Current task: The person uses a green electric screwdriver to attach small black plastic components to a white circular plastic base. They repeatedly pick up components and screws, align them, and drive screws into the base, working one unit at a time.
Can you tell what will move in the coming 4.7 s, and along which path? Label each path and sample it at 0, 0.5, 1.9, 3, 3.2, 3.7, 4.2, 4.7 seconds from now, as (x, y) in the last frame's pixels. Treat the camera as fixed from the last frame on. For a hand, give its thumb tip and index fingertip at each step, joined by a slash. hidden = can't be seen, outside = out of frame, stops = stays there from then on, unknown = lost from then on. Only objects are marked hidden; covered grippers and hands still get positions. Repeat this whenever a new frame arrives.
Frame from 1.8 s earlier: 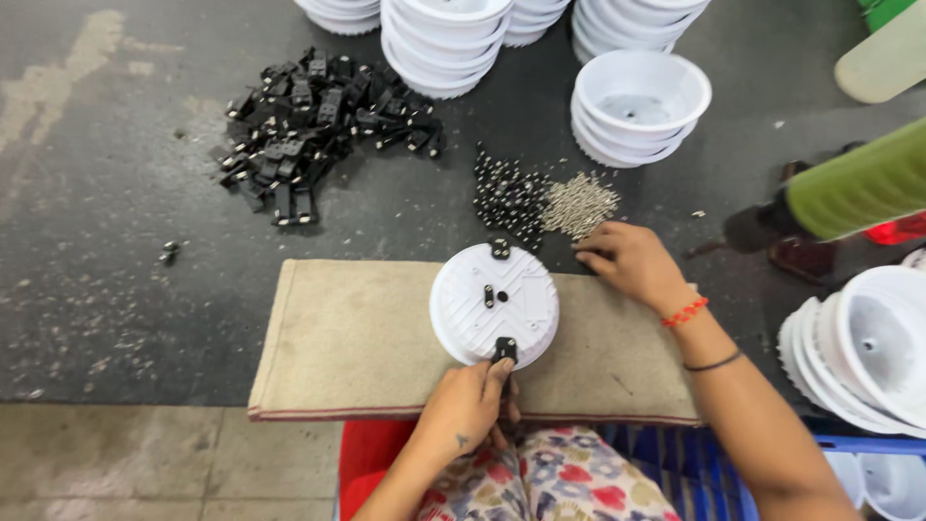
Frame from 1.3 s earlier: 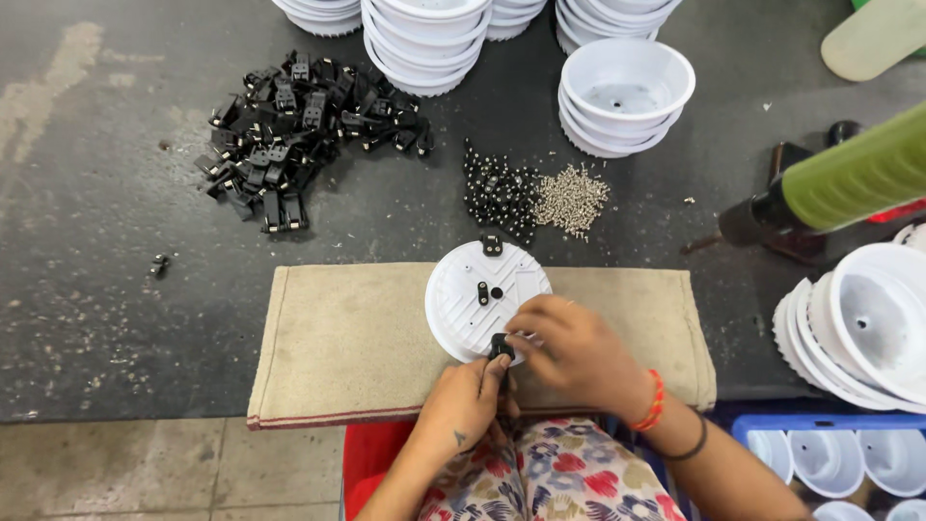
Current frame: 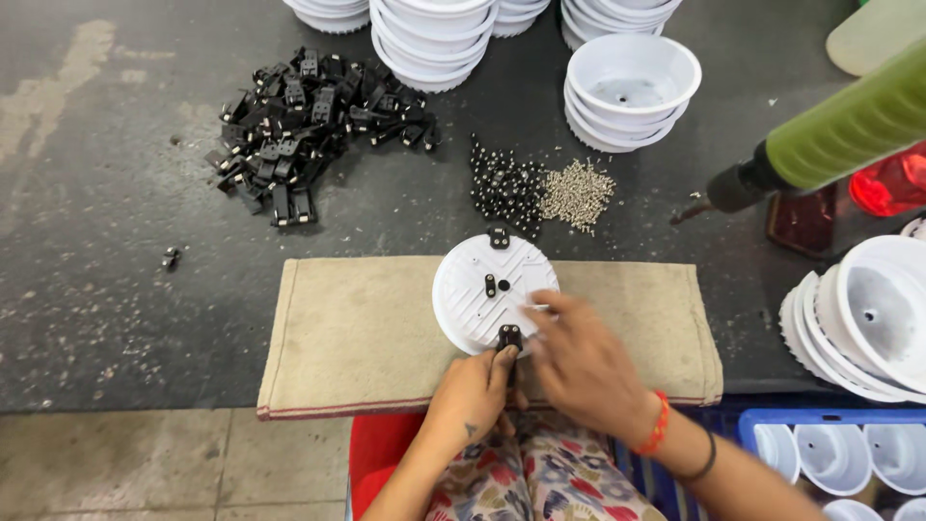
green electric screwdriver: (832, 137) (832, 137) (573, 307) (700, 260) (745, 247) (767, 222) (822, 220) (613, 302)
right hand: (555, 356)/(540, 326) (895, 262)/(886, 249) (595, 273)/(634, 240) (788, 198)/(793, 172) (865, 157)/(848, 141) outside/(864, 135) outside/(821, 161) (675, 258)/(689, 213)

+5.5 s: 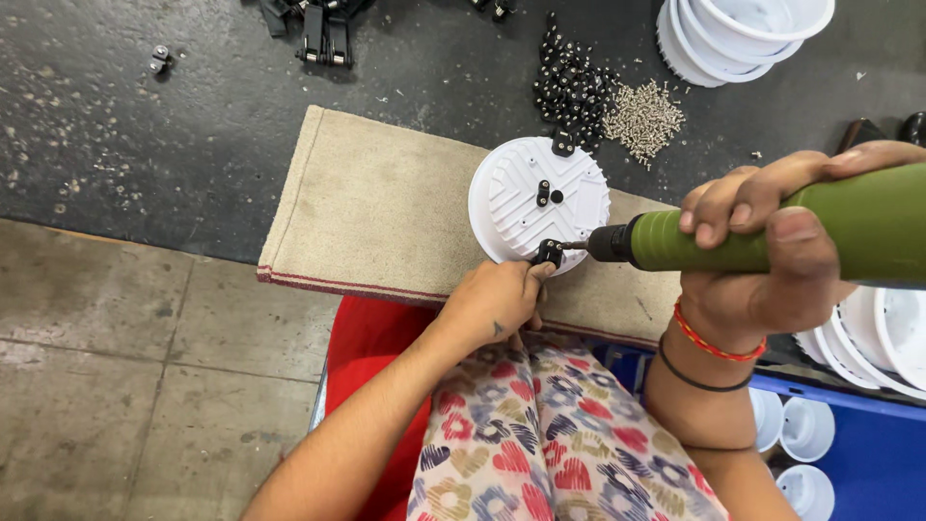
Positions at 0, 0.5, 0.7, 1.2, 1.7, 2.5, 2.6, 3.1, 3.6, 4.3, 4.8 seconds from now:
green electric screwdriver: (789, 232) (782, 258) (784, 232) (790, 191) (768, 201) (846, 147) (833, 151) (790, 161) (771, 175) (789, 166) (817, 164)
right hand: (802, 214)/(843, 177) (746, 236)/(806, 181) (722, 212)/(793, 167) (784, 175)/(830, 146) (733, 186)/(783, 150) (882, 238)/(771, 134) (890, 235)/(766, 138) outside/(762, 141) outside/(766, 145) outside/(841, 123) outside/(853, 142)

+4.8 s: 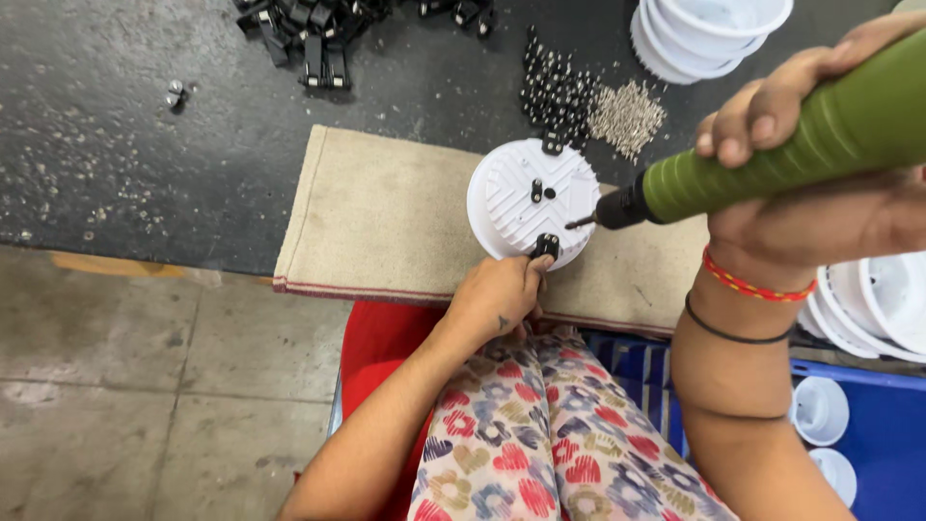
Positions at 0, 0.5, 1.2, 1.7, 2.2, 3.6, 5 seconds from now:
green electric screwdriver: (789, 145) (753, 164) (738, 179) (772, 147) (745, 154) outside outside
right hand: outside/(808, 117) (849, 183)/(750, 136) (740, 157)/(722, 130) (839, 207)/(726, 120) (881, 181)/(710, 127) (546, 254)/(546, 238) (592, 188)/(600, 182)

